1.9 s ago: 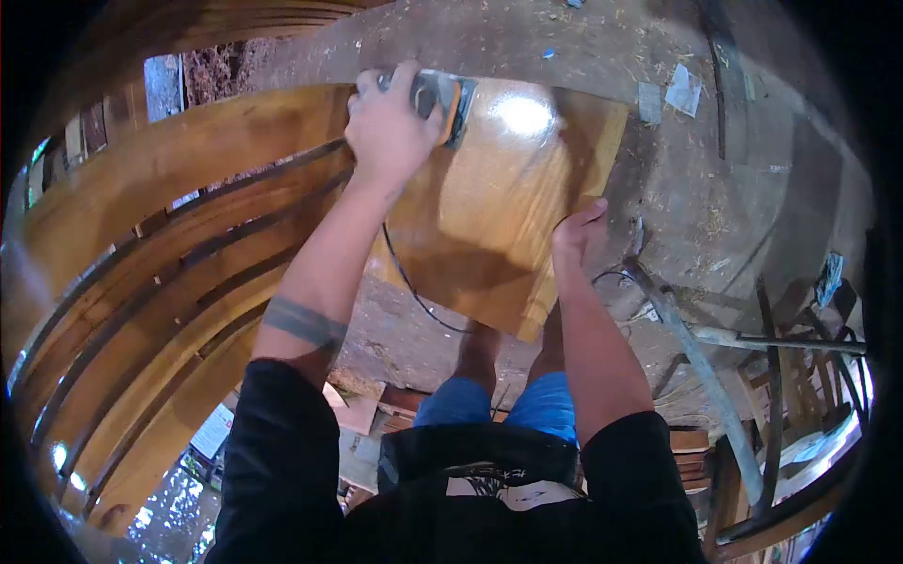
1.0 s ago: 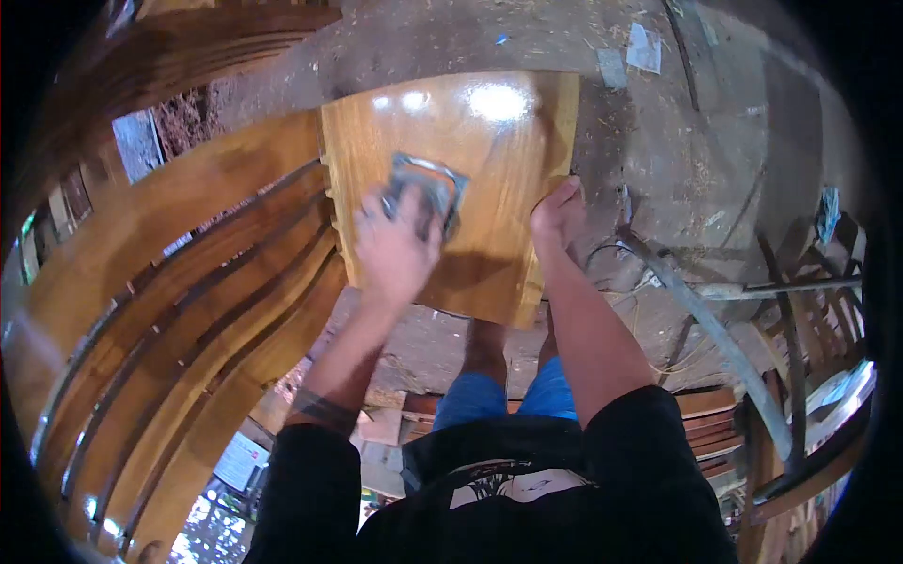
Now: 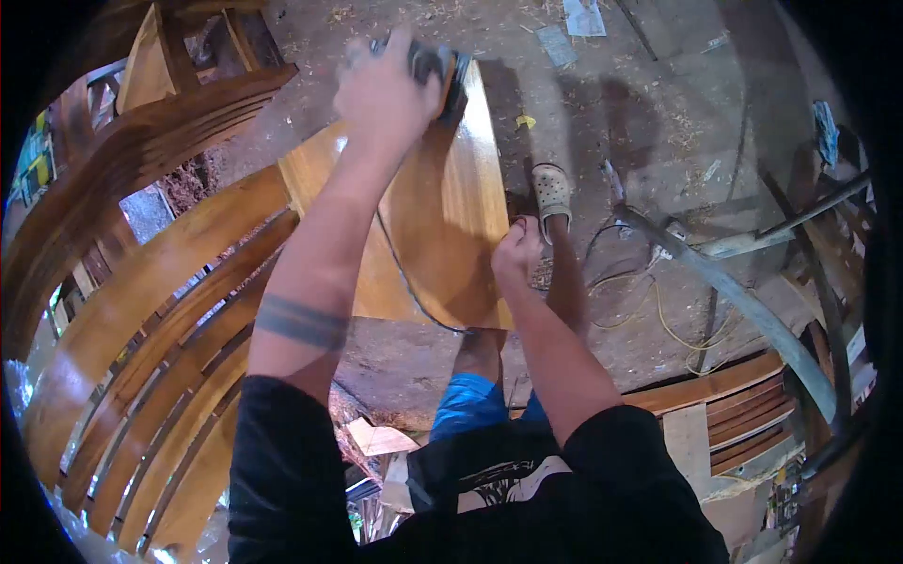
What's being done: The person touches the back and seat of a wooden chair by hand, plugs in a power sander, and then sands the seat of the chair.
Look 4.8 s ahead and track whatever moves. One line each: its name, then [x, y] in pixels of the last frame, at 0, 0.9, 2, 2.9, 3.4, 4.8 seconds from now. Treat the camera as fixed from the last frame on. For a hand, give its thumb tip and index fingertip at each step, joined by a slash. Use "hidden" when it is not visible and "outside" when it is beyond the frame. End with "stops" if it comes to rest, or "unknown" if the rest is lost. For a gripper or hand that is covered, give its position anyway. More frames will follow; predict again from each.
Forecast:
grey and orange power sander: [435, 76] [455, 299] [434, 255] [405, 287] [338, 237] [314, 264]
left hand: [434, 85]/[420, 53] [473, 327]/[470, 304] [463, 257]/[450, 227] [430, 307]/[403, 285] [350, 248]/[316, 235] [321, 271]/[292, 258]
right hand: [520, 221]/[521, 221] [472, 109]/[488, 81] [410, 85]/[437, 69] [411, 49]/[438, 38] [411, 51]/[437, 41] [411, 55]/[441, 46]

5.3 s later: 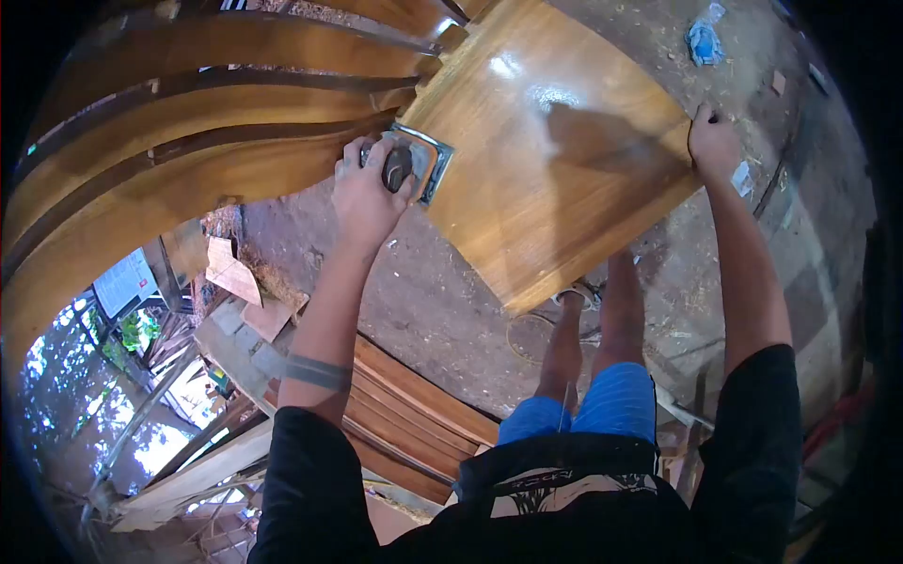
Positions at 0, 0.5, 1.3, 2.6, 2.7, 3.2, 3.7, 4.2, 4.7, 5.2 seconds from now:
grey and orange power sander: [411, 165] [456, 192] [429, 149] [585, 70] [556, 98] [617, 109] [490, 202] [629, 55] [589, 153] [590, 127]
left hand: [407, 179]/[395, 142] [449, 230]/[453, 191] [422, 176]/[429, 137] [571, 93]/[589, 54] [540, 122]/[558, 84] [612, 134]/[636, 107] [477, 237]/[499, 204] [632, 57]/[635, 23] [571, 196]/[605, 164] [578, 155]/[598, 119]

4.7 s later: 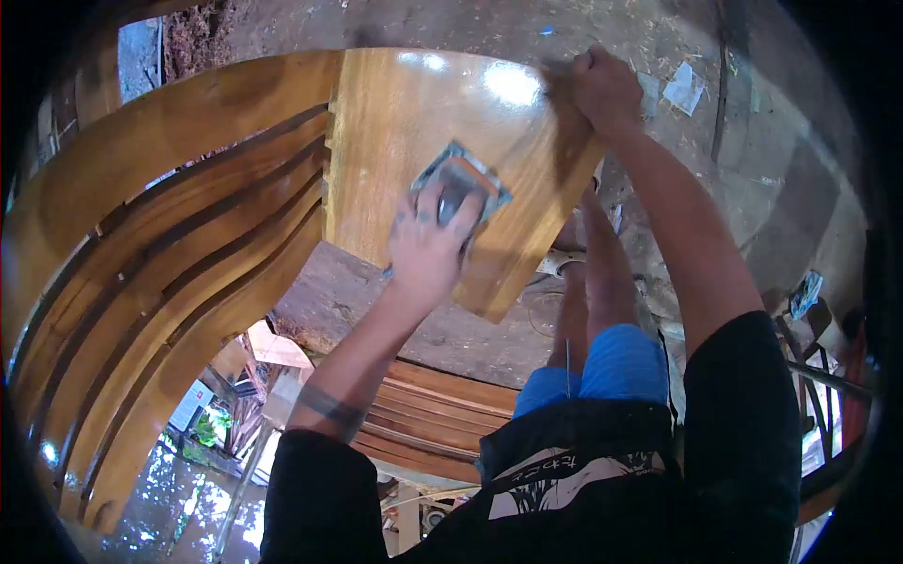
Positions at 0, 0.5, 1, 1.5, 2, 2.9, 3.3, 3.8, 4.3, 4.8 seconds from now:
grey and orange power sander: [459, 186] [443, 167] [435, 84] [474, 281] [592, 108] [609, 162] [497, 306] [494, 287] [449, 324] [416, 233]
left hand: [462, 231]/[473, 192] [447, 196]/[444, 158] [447, 87]/[413, 51] [477, 314]/[488, 298] [598, 148]/[608, 104] [616, 196]/[624, 155] [510, 331]/[507, 310] [517, 310]/[515, 288] [476, 343]/[465, 324] [432, 255]/[416, 229]
right hand: [582, 55]/[589, 60] [583, 55]/[590, 62] [582, 59]/[591, 57] [582, 63]/[589, 72] [645, 108]/[643, 108] [684, 217]/[683, 210] [672, 256]/[671, 253] [655, 254]/[654, 253] [584, 203]/[622, 152] [566, 178]/[579, 81]

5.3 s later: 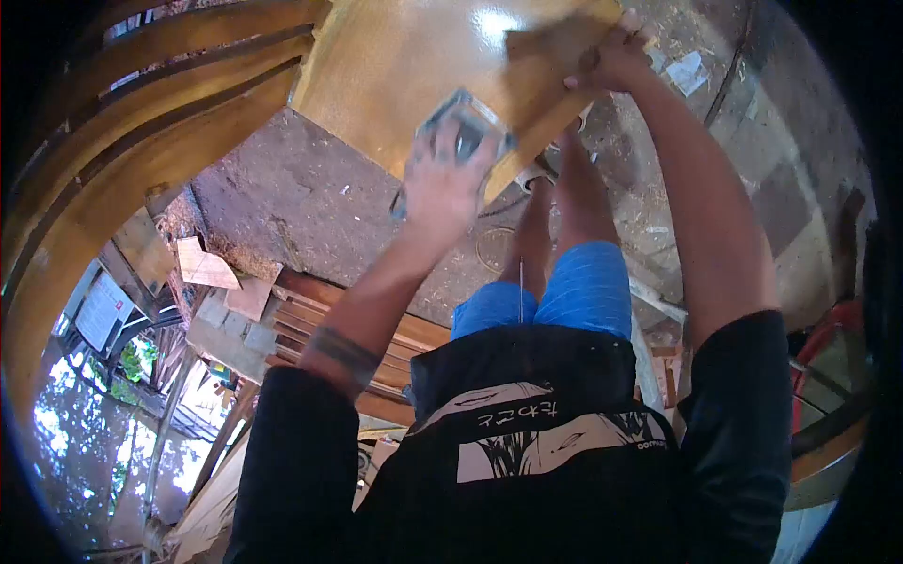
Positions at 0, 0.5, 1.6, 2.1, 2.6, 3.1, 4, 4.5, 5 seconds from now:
grey and orange power sander: [464, 134] [425, 174] [407, 138] [416, 139] [391, 141] [431, 166] [463, 207] [466, 194] [475, 186]
left hand: [472, 176]/[488, 139] [428, 210]/[443, 181] [395, 175]/[414, 149] [397, 182]/[426, 155] [369, 182]/[393, 158] [413, 207]/[445, 187] [460, 243]/[487, 232] [467, 237]/[489, 224] [473, 226]/[500, 212]
right hand: [571, 85]/[609, 43] [575, 93]/[596, 63] [576, 86]/[601, 58] [577, 92]/[610, 56] [570, 89]/[604, 63] [569, 84]/[600, 62] [571, 86]/[605, 57] [577, 84]/[605, 51] [575, 93]/[587, 65]

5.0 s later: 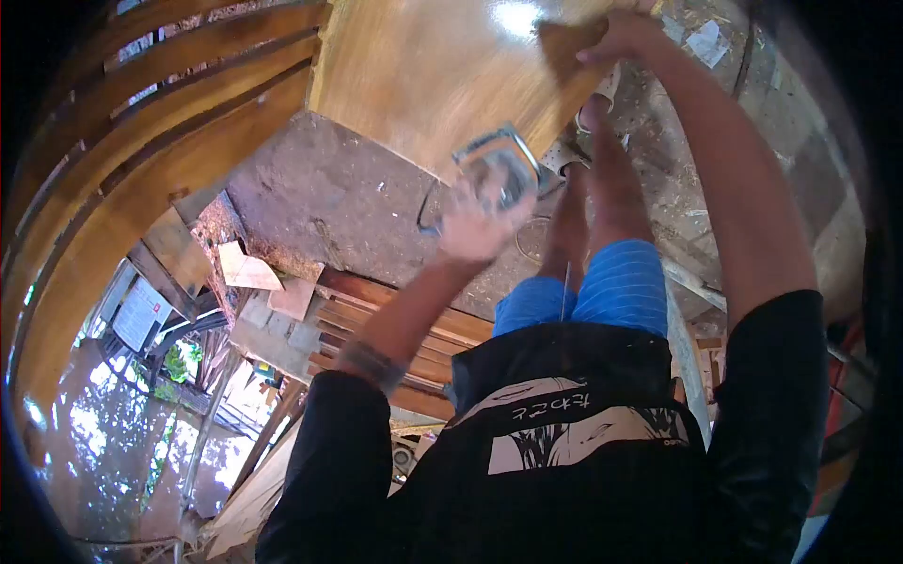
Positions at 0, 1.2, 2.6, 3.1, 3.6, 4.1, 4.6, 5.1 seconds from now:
grey and orange power sander: [495, 169] [346, 113] [332, 106] [331, 101] [357, 127] [337, 107] [416, 117] [350, 79]
left hand: [497, 211]/[523, 194] [347, 136]/[336, 104] [325, 112]/[285, 108] [320, 103]/[280, 107] [355, 137]/[317, 132] [343, 118]/[307, 107] [431, 146]/[411, 111] [354, 99]/[336, 66]
right hand: [590, 66]/[599, 38] [588, 61]/[608, 31] [587, 66]/[607, 35] [590, 64]/[612, 12] [589, 64]/[609, 13] [589, 62]/[609, 31] [591, 59]/outside [588, 62]/[614, 9]

